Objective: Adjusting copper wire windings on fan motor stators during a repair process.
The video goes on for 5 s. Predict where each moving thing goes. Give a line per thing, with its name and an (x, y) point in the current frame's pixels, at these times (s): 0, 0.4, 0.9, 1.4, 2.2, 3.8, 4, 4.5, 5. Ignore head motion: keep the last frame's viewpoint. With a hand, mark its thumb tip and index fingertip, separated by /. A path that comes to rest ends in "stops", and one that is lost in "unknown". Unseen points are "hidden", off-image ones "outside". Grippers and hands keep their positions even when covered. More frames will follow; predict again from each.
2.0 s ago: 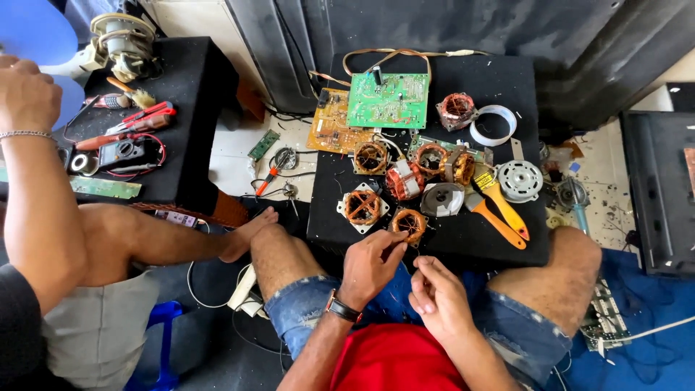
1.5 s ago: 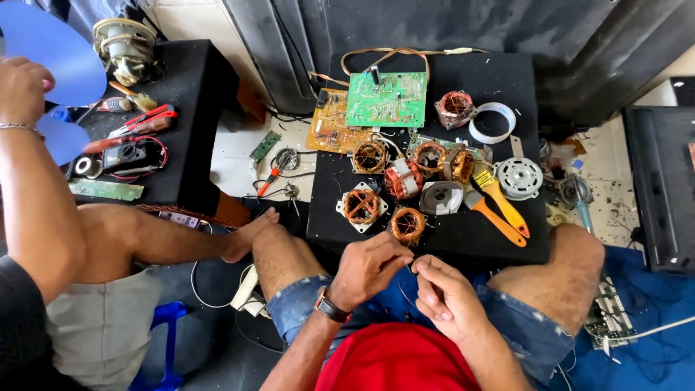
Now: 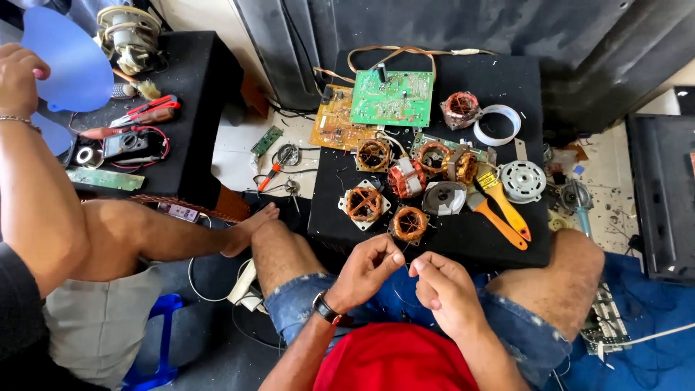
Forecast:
thin copper wire strand: (406, 269) (413, 252) (422, 264) (419, 262) (414, 245) hidden hidden hidden hidden
left hand: (404, 254)/(395, 266) (396, 232)/(394, 241) (427, 252)/(426, 257) (413, 247)/(414, 246) (405, 242)/(404, 230) (393, 264)/(406, 249) unknown
right hand: (417, 262)/(412, 277) (434, 263)/(423, 275) (423, 272)/(416, 282) (425, 265)/(422, 273) (426, 251)/(428, 269) (396, 262)/(398, 277) unknown

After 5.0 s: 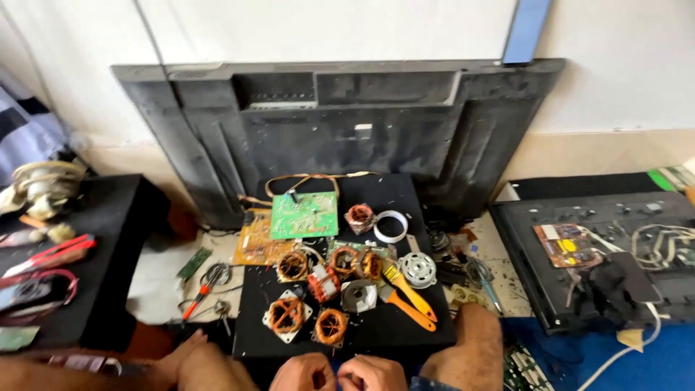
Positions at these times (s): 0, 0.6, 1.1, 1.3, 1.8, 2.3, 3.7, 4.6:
thin copper wire strand: hidden (337, 360) (337, 347) (336, 347) (333, 343) (330, 349) (325, 343) (323, 344)
left hand: (324, 381)/(323, 385) (326, 342)/(318, 362) (332, 343)/(328, 359) (331, 344)/(329, 357) (326, 341)/(324, 356) (323, 345)/(328, 354) (320, 345)/(325, 360) (325, 345)/(324, 360)
right hand: (346, 375)/(342, 380) (351, 360)/(353, 365) (344, 345)/(348, 357) (340, 347)/(344, 361) (340, 342)/(346, 354) (336, 350)/(342, 363) (330, 338)/(331, 339) (324, 340)/(326, 339)

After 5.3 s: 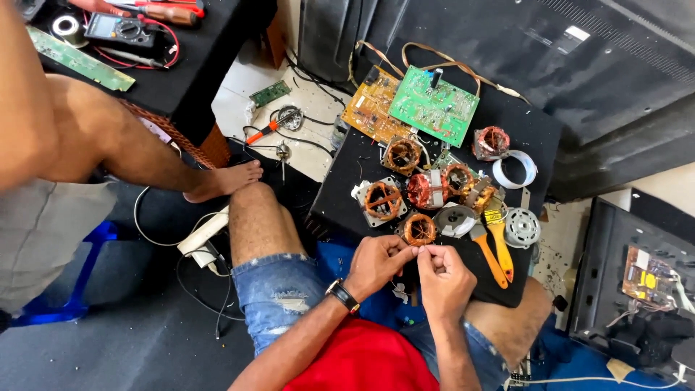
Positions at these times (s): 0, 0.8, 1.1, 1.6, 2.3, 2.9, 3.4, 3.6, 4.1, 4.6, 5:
thin copper wire strand: (419, 250) (420, 269) (430, 266) (436, 252) (432, 267) (436, 250) (434, 249) (433, 255) (430, 261) (431, 259) (443, 270)
left hand: (418, 247)/(409, 261) (417, 262)/(416, 269) (419, 262)/(412, 270) (424, 259)/(420, 241) (433, 266)/(431, 268) (420, 255)/(427, 247) (420, 253)/(427, 246) (426, 256)/(428, 246) (427, 250)/(421, 259) (422, 244)/(406, 268) (438, 264)/(444, 258)
right hand: (423, 249)/(424, 252) (425, 272)/(422, 272) (442, 275)/(437, 273) (446, 259)/(442, 253) (434, 269)/(429, 269) (444, 248)/(443, 245) (444, 247)/(442, 244) (439, 255)/(436, 254) (433, 269)/(431, 265) (443, 271)/(438, 266) (448, 275)/(441, 276)

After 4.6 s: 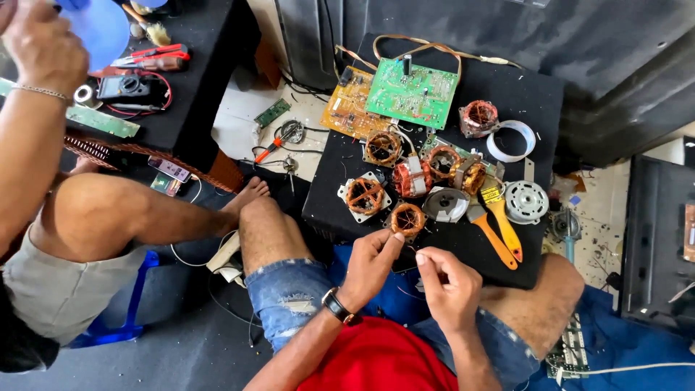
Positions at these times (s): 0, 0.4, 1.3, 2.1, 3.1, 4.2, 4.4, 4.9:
thin copper wire strand: (410, 247) (420, 256) (418, 259) (413, 265) (421, 234) (415, 232) stops
left hand: (400, 233)/(387, 259) (412, 251)/(416, 244) (415, 253)/(414, 259) (403, 257)/(404, 262) (399, 238)/(403, 229) stops
right hand: (421, 257)/(418, 253) (427, 261)/(422, 263) (422, 262)/(419, 260) (420, 267)/(415, 268) (435, 237)/(432, 234) (427, 235)/(427, 230) (423, 234)/(425, 232) (421, 234)/(420, 233)

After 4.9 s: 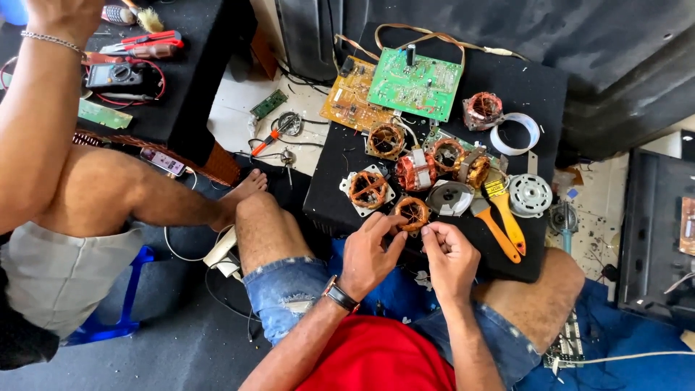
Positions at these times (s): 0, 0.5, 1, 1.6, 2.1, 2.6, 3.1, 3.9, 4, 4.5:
thin copper wire strand: (418, 227) (418, 227) (416, 229) (418, 229) (417, 230) (415, 235) (409, 228) (428, 242) (426, 244) (431, 237)
right hand: (425, 228)/(424, 227) (426, 229)/(424, 228) (423, 228)/(421, 226) (426, 231)/(422, 230) (422, 231)/(419, 230) (420, 236)/(425, 228) (410, 228)/(410, 229) (430, 248)/(436, 237) (428, 250)/(431, 250) (446, 245)/(435, 251)

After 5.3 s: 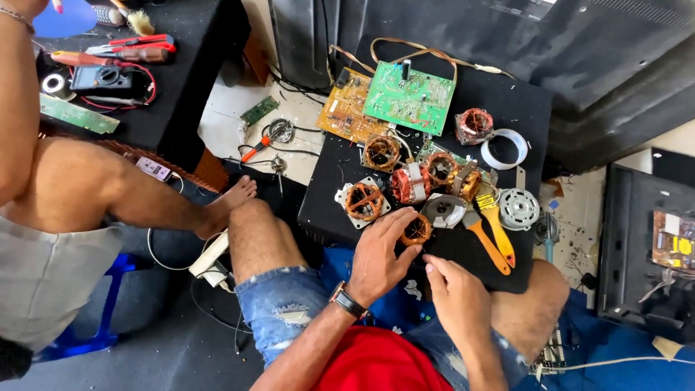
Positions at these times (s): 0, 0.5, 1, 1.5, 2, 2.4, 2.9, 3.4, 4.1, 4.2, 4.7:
thin copper wire strand: (424, 254) (425, 263) (426, 262) (423, 265) (441, 273) (482, 273) (492, 270) (478, 275) (448, 237) (446, 234) (446, 225)
left hand: (420, 246)/(416, 211) (423, 247)/(417, 211) (416, 249)/(418, 209) (418, 250)/(416, 212) (425, 248)/(418, 211) (427, 247)/(419, 218) (426, 247)/(416, 229) (419, 239)/(416, 217) (420, 240)/(420, 207) (420, 241)/(421, 207) (418, 235)/(413, 205)
right hand: (431, 266)/(425, 257) (430, 274)/(419, 281) (428, 276)/(416, 278) (422, 279)/(410, 278) (473, 293)/(473, 278) (538, 297)/(538, 284) (569, 326)/(574, 291) (585, 303)/(585, 295) (460, 240)/(450, 236) (456, 235)/(447, 232) (459, 229)/(452, 226)

